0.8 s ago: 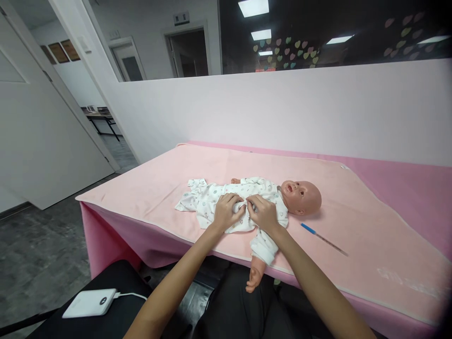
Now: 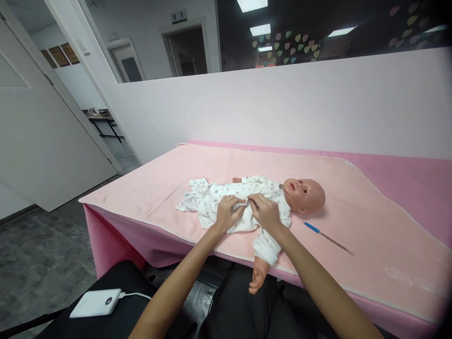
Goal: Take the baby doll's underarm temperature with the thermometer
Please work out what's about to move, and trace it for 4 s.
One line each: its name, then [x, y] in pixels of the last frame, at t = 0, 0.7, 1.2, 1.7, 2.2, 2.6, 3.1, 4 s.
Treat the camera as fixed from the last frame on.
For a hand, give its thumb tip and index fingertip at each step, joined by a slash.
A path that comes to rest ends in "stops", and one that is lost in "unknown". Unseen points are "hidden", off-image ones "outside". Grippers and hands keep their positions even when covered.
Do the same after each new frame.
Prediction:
left hand: [243, 206]/[246, 204] [245, 206]/[248, 201] [243, 204]/[248, 199] [242, 203]/[248, 200] [243, 205]/[245, 204] [239, 201]/[238, 198] [244, 201]/[246, 199] [239, 204]/[242, 202]

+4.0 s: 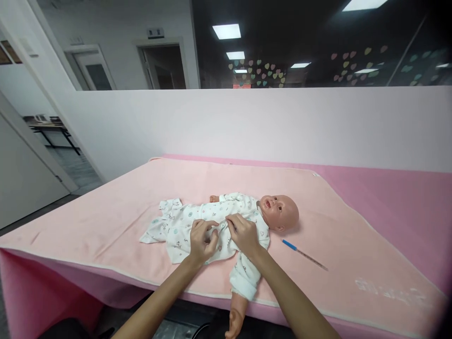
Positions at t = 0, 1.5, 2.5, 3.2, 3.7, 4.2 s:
glass thermometer with blue end: [304, 254] [306, 255] [280, 247] [284, 213] [274, 219] [295, 250]
left hand: [215, 230]/[218, 228] [201, 219]/[203, 217] unknown
right hand: [230, 220]/[226, 220] [318, 265]/[321, 257] [290, 231]/[298, 247] [291, 206]/[311, 227] [295, 205]/[311, 228] [313, 245]/[313, 264]

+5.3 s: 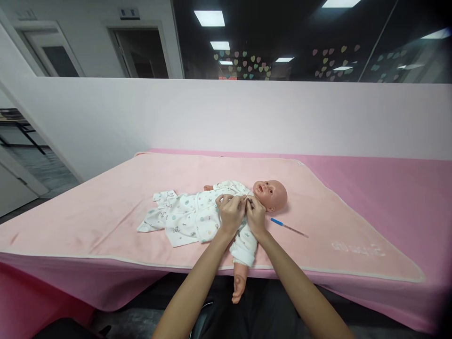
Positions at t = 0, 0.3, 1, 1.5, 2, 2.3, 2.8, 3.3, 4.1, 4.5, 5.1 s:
left hand: [244, 199]/[243, 204] [245, 200]/[243, 205] [232, 205]/[235, 201] [233, 206]/[235, 204] [235, 207]/[236, 205] [235, 207]/[237, 205] [234, 206]/[236, 204] [224, 209]/[227, 206] [218, 210]/[220, 208] [220, 210]/[222, 205] [218, 207]/[221, 203]
right hand: [247, 201]/[242, 200] [249, 200]/[243, 201] [252, 201]/[247, 192] [237, 209]/[235, 200] unknown

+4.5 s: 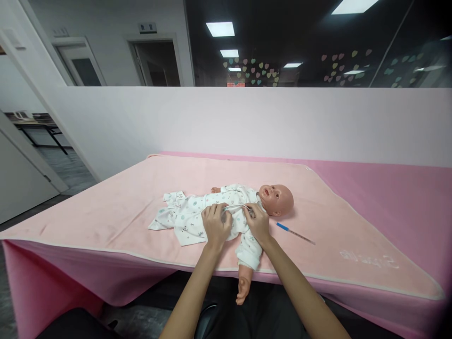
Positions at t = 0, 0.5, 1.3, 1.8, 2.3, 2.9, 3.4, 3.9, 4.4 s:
glass thermometer with blue end: [295, 234] [295, 234] [291, 232] [290, 219] hidden hidden hidden hidden hidden
left hand: [227, 211]/[228, 207] [225, 209]/[228, 205] [248, 210]/[250, 203] [233, 186]/[235, 190] [229, 186]/[229, 176] [210, 189]/[218, 179] [214, 180]/[220, 174] [234, 187]/[229, 189] [234, 188]/[227, 193]
right hand: [247, 207]/[244, 207] [245, 208]/[244, 208] [299, 238]/[301, 234] [308, 231]/[308, 229] [248, 189]/[246, 186] [252, 186]/[247, 185] [266, 198]/[260, 197] [283, 184]/[279, 184] [283, 184]/[278, 185]

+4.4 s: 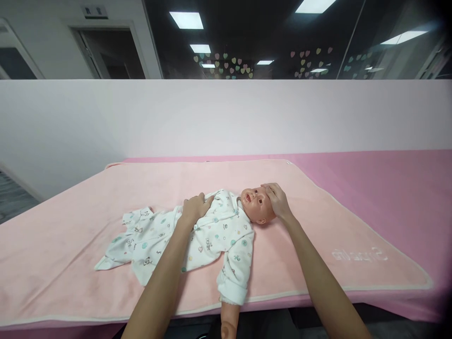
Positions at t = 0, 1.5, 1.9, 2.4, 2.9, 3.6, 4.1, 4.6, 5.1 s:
left hand: [213, 196]/[206, 202] [214, 196]/[206, 203] [214, 196]/[206, 203] [214, 196]/[206, 202] [214, 196]/[205, 202] [213, 196]/[205, 203] [212, 197]/[207, 199] [242, 216]/[242, 208] [216, 189]/[218, 188]
right hand: [266, 186]/[261, 187] [265, 189]/[260, 187] [264, 190]/[261, 181] [263, 192]/[260, 186] [264, 192]/[260, 186] [261, 194]/[260, 186] [262, 194]/[261, 186] [268, 186]/[265, 181] [233, 207]/[227, 209]

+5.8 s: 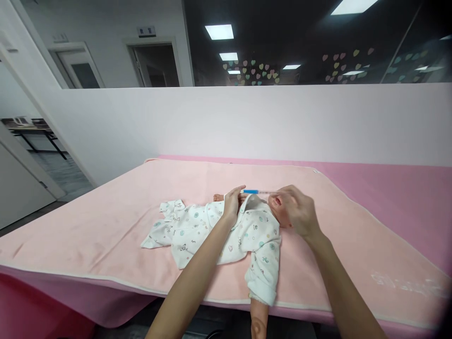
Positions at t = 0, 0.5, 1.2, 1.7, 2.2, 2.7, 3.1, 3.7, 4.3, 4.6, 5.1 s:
glass thermometer with blue end: [260, 192] [261, 178] [312, 251] [317, 253] stops
left hand: [244, 188]/[247, 187] [267, 213]/[269, 212] [262, 199]/[262, 197] [259, 198]/[260, 192] [266, 207]/[267, 206] [267, 211]/[269, 205] [266, 209]/[268, 207] [265, 209]/[271, 206] [261, 211]/[264, 211] [259, 211]/[261, 211] [261, 210]/[264, 207]
right hand: [281, 192]/[275, 197] [293, 182]/[281, 184] [323, 246]/[320, 242] [270, 218]/[263, 208] [270, 213]/[269, 206] [268, 212]/[266, 205] [267, 212]/[265, 206] [268, 212]/[266, 206] [269, 213]/[265, 212] [264, 215]/[263, 211] [264, 213]/[265, 211]

